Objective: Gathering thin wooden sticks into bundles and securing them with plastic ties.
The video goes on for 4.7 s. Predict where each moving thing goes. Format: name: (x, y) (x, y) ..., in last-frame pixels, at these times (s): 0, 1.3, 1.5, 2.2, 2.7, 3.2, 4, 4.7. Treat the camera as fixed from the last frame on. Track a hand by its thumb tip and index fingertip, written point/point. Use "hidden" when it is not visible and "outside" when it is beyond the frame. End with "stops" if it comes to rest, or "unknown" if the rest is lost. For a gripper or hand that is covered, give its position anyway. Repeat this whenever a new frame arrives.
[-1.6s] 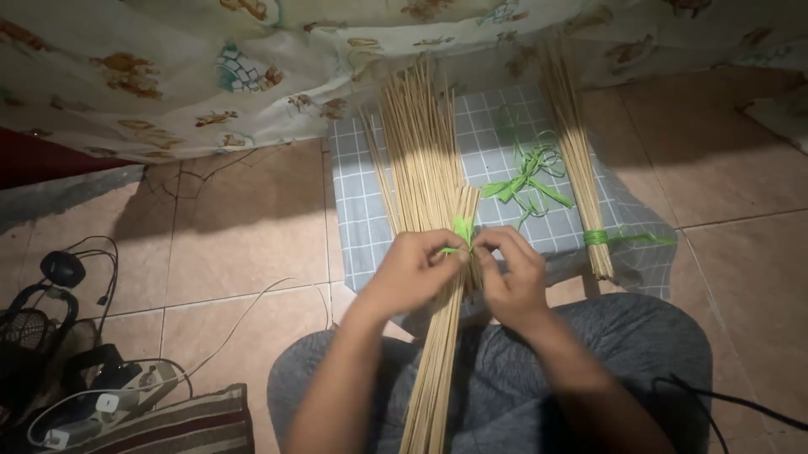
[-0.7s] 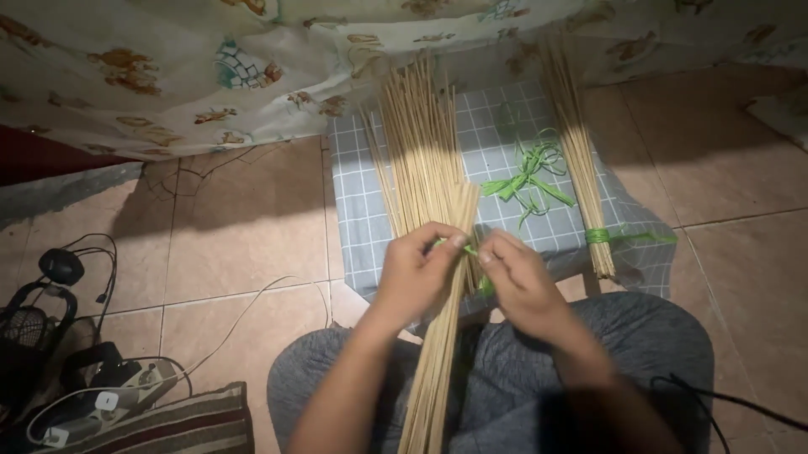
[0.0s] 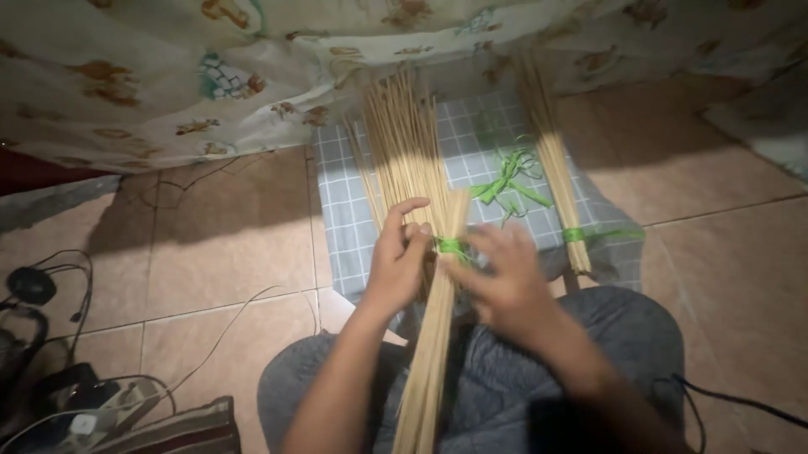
bundle of thin wooden sticks: (432, 334) (574, 166) (566, 167) (547, 166) stops
bundle of thin wooden sticks: hidden hidden hidden hidden hidden hidden (392, 192) (376, 212)
green plastic tie: (448, 246) (600, 239) (589, 234) (560, 223) stops
left hand: (425, 230)/(429, 207) (399, 233)/(374, 225) (405, 232)/(383, 239) (411, 233)/(384, 232) (409, 237)/(387, 220) (413, 236)/(381, 197) (418, 236)/(371, 188) (395, 228)/(391, 220)
right hand: (467, 271)/(448, 260) (583, 195)/(598, 186) (570, 192)/(582, 190) (555, 199)/(566, 190) (577, 186)/(590, 167) (445, 260)/(454, 229) (436, 266)/(428, 238) (440, 263)/(433, 246)

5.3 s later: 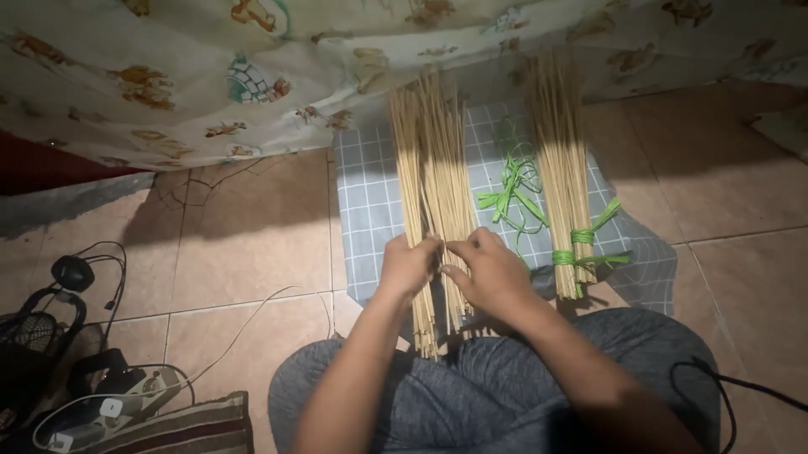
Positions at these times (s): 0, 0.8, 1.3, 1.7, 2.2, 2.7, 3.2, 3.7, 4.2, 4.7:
bundle of thin wooden sticks: (412, 214) (384, 172) (392, 181) (391, 194) (379, 188) (486, 197) (610, 201) (327, 156) (410, 132) (470, 135)
left hand: (435, 240)/(437, 245) (424, 233)/(419, 227) (435, 231)/(425, 219) (441, 237)/(420, 222) (433, 233)/(424, 222) (487, 286)/(487, 272) (504, 321)/(490, 286) (402, 191)/(396, 196) (447, 200)/(424, 213) (443, 220)/(419, 206)
right hand: (449, 270)/(450, 250) (462, 265)/(459, 256) (465, 263)/(462, 261) (454, 270)/(447, 263) (447, 275)/(444, 253) (517, 250)/(512, 178) (498, 250)/(510, 226) (570, 190)/(572, 176) (478, 223)/(506, 175) (395, 185)/(410, 146)

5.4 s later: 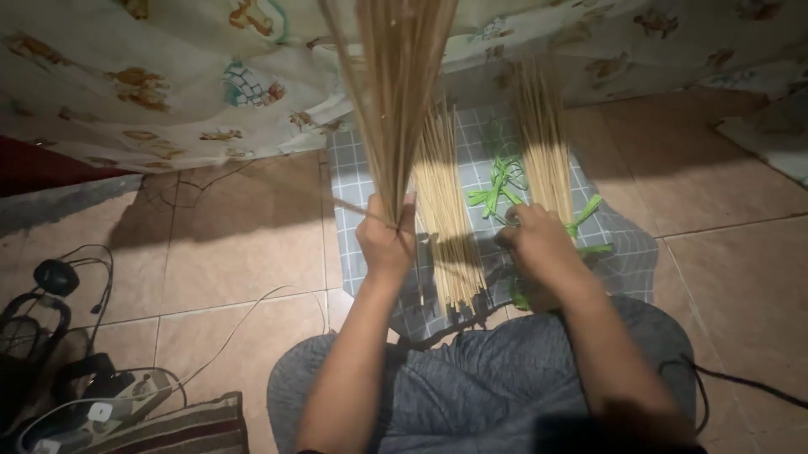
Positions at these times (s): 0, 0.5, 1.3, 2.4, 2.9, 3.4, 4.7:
bundle of thin wooden sticks: (391, 139) (361, 131) (382, 136) (117, 269) (224, 148) (385, 139) (369, 161)
green plastic tie: hidden (531, 213) (458, 207) (381, 185) (427, 183) (499, 246) (510, 225)
left hand: (411, 195)/(398, 205) (403, 200)/(394, 194) (432, 194)/(429, 206) (152, 227)/(159, 235) (295, 174)/(302, 186) (427, 199)/(425, 208) (411, 212)/(412, 225)
right hand: (513, 247)/(506, 247) (543, 196)/(546, 188) (472, 215)/(466, 207) (587, 139)/(592, 136) (737, 263)/(749, 276) (643, 283)/(658, 236) (460, 250)/(457, 219)

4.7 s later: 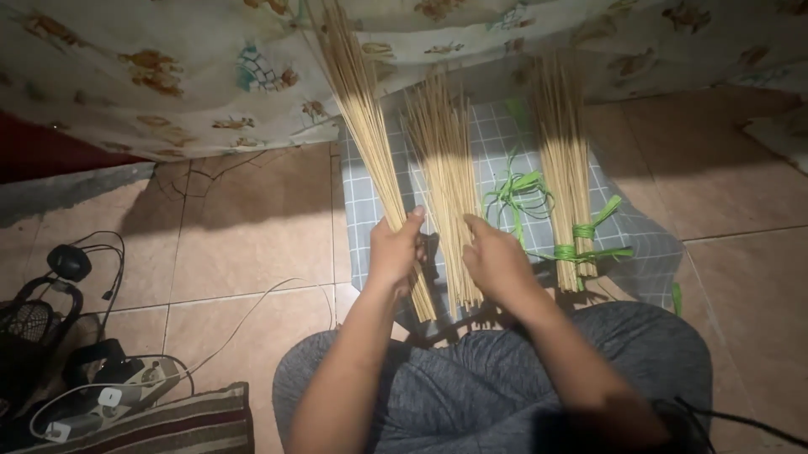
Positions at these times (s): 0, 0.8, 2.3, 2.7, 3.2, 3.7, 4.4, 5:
bundle of thin wooden sticks: (375, 158) (378, 157) (311, 158) (382, 130) (365, 132) (385, 148) (403, 153) (357, 156)
green plastic tie: (519, 233) (519, 233) (519, 233) (519, 233) (515, 197) (475, 245) (469, 229) (447, 245)
left hand: (417, 211)/(418, 224) (421, 211)/(421, 221) (404, 202)/(403, 199) (408, 193)/(408, 209) (423, 198)/(419, 189) (438, 198)/(442, 207) (447, 217)/(444, 225) (425, 204)/(436, 207)
right hand: (466, 250)/(465, 218) (472, 249)/(467, 219) (436, 264)/(430, 261) (504, 239)/(499, 212) (510, 216)/(504, 203) (496, 263)/(480, 256) (480, 232)/(479, 215) (434, 279)/(434, 279)

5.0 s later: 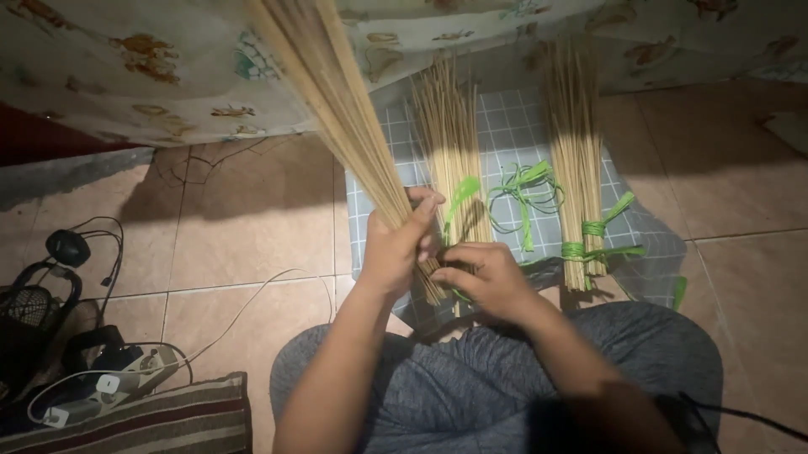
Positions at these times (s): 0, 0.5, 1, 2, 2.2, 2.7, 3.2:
bundle of thin wooden sticks: (360, 145) (399, 127) (334, 151) (284, 223) (289, 288) (365, 322) (366, 324)
green plastic tie: (451, 240) (485, 216) (490, 263) (458, 278) (456, 276) (513, 267) (528, 299)
left hand: (429, 196)/(441, 199) (423, 187)/(420, 201) (404, 184)/(422, 228) (428, 286)/(431, 254) (427, 304)/(414, 294) (465, 337)/(465, 299) (469, 351)/(466, 330)
right hand: (437, 273)/(437, 273) (492, 229)/(510, 185) (436, 287)/(436, 263) (459, 290)/(463, 283) (464, 315)/(457, 284) (665, 339)/(482, 264) (584, 291)/(518, 244)

